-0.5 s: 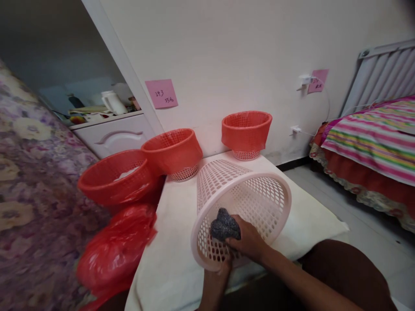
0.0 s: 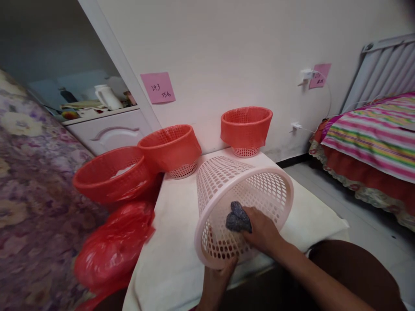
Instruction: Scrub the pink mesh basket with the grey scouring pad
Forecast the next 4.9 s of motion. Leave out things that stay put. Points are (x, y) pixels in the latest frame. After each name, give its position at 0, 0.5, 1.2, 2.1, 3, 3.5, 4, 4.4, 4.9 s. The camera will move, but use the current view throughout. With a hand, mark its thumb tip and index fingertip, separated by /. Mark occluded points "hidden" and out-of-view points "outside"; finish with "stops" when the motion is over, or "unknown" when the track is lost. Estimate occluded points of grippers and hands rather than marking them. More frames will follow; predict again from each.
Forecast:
pink mesh basket: (239, 209) (240, 208) (239, 209) (243, 214) (249, 213) (243, 215) (246, 212) (233, 212) (231, 211)
grey scouring pad: (238, 219) (236, 222) (234, 223) (241, 197) (229, 189) (228, 214) (230, 219) (233, 215) (225, 238)
left hand: (232, 253)/(207, 232) (230, 254)/(210, 231) (229, 252)/(207, 232) (226, 256)/(207, 237) (231, 256)/(212, 236) (225, 255)/(209, 240) (230, 252)/(212, 234) (212, 248)/(195, 232) (215, 246)/(206, 234)
right hand: (246, 230)/(240, 209) (242, 234)/(239, 216) (239, 232)/(237, 215) (246, 210)/(242, 191) (231, 195)/(228, 184) (236, 218)/(230, 203) (237, 232)/(235, 215) (243, 229)/(237, 209) (231, 253)/(229, 233)

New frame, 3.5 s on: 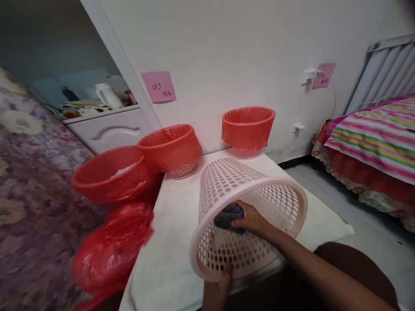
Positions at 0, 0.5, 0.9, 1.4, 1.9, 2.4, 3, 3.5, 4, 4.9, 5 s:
pink mesh basket: (244, 218) (247, 215) (234, 215) (232, 213) (239, 211) (240, 218) (245, 218) (250, 216) (247, 218) stops
grey scouring pad: (229, 217) (231, 222) (234, 219) (225, 242) (239, 210) (231, 221) (229, 225) (232, 191) (230, 211) (240, 217) (250, 208)
left hand: (225, 260)/(208, 243) (230, 256)/(212, 237) (211, 253)/(194, 235) (214, 251)/(206, 237) (229, 254)/(210, 237) (218, 259)/(205, 244) (232, 257)/(213, 236) (230, 258)/(215, 241) (224, 258)/(205, 237) (228, 259)/(214, 242) (227, 258)/(214, 242)
right hand: (237, 221)/(230, 205) (237, 235)/(236, 218) (244, 233)/(238, 212) (232, 258)/(229, 237) (248, 223)/(242, 202) (240, 234)/(235, 212) (234, 231)/(233, 216) (234, 197)/(230, 185) (234, 216)/(231, 201) (251, 228)/(244, 207) (260, 224)/(251, 200)

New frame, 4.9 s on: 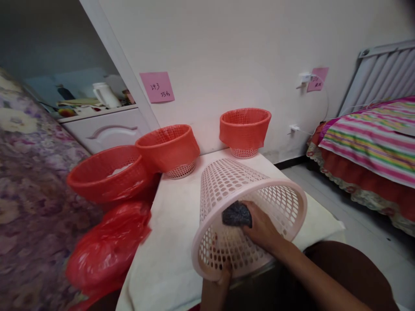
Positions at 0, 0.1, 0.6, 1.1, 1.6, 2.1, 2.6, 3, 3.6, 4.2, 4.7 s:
pink mesh basket: (244, 217) (244, 217) (244, 216) (232, 211) (233, 212) (234, 210) (239, 209) (237, 209) (242, 213) (247, 214) (247, 215)
grey scouring pad: (237, 215) (246, 207) (229, 235) (234, 220) (233, 217) (228, 225) (242, 210) (227, 230) (229, 215) (230, 194) (229, 188)
left hand: (225, 256)/(211, 240) (224, 255)/(211, 241) (221, 252)/(211, 239) (214, 246)/(200, 232) (222, 250)/(207, 235) (221, 246)/(208, 231) (221, 246)/(210, 231) (223, 246)/(214, 231) (222, 251)/(217, 239) (224, 256)/(217, 239) (225, 256)/(215, 242)
right hand: (247, 226)/(240, 205) (255, 221)/(247, 198) (236, 250)/(232, 228) (244, 233)/(239, 209) (244, 230)/(238, 209) (235, 239)/(233, 219) (252, 222)/(247, 205) (234, 244)/(234, 227) (233, 226)/(234, 211) (236, 207)/(234, 190) (230, 190)/(228, 180)

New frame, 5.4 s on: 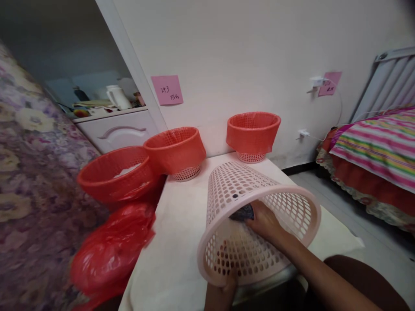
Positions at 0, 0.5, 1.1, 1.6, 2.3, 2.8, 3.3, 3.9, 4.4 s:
pink mesh basket: (252, 223) (256, 224) (256, 226) (259, 226) (257, 224) (248, 224) (244, 218) stops
grey scouring pad: (241, 211) (235, 225) (241, 220) (240, 195) (248, 222) (248, 220) (237, 238) (244, 239) (260, 221)
left hand: (231, 264)/(219, 247) (221, 255)/(217, 239) (236, 265)/(221, 245) (233, 267)/(218, 249) (237, 265)/(225, 246) (224, 262)/(213, 245) (228, 256)/(223, 244) (235, 255)/(226, 240) (228, 252)/(219, 238)
right hand: (249, 220)/(243, 203) (241, 232)/(238, 214) (245, 224)/(242, 208) (242, 200)/(240, 186) (258, 233)/(253, 216) (259, 233)/(254, 212) (246, 251)/(241, 229) (254, 255)/(249, 232) (269, 235)/(264, 217)

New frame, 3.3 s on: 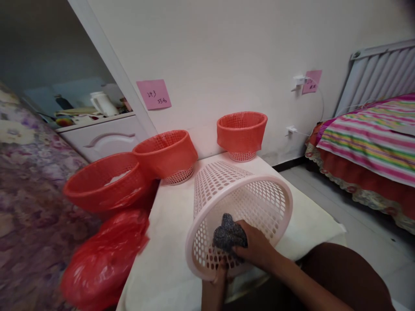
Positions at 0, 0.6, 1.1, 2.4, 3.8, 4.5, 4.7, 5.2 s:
pink mesh basket: (236, 217) (237, 216) (237, 216) (242, 215) (248, 216) (247, 215) stops
grey scouring pad: (230, 236) (236, 237) (250, 218) (243, 210) (236, 190) (230, 209) (232, 208) (235, 226)
left hand: (221, 255)/(217, 243) (228, 253)/(220, 239) (221, 251)/(212, 239) (219, 250)/(211, 237) (227, 259)/(215, 241) (228, 259)/(215, 240) (227, 257)/(216, 238) (226, 255)/(221, 238)
right hand: (237, 248)/(233, 227) (246, 251)/(241, 230) (259, 231)/(254, 213) (251, 223)/(248, 205) (238, 201)/(236, 186) (229, 213)/(226, 199) (237, 215)/(233, 201) (242, 226)/(233, 221)

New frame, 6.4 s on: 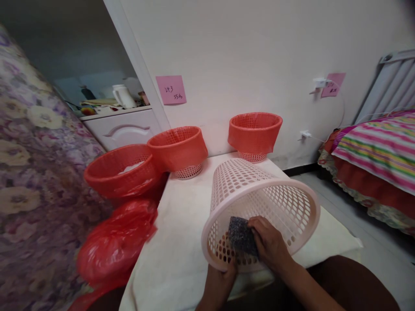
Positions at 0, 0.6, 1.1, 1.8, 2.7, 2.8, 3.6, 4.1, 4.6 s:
grey scouring pad: (243, 236) (241, 222) (244, 218) (247, 227) (249, 226) (246, 231) (255, 254) (262, 252) (261, 252)
right hand: (255, 231)/(247, 229) (247, 232)/(242, 215) (255, 226)/(247, 208) (258, 233)/(248, 215) (254, 238)/(246, 217) (255, 237)/(246, 217) (268, 259)/(256, 232) (273, 266)/(262, 239) (270, 265)/(262, 238)

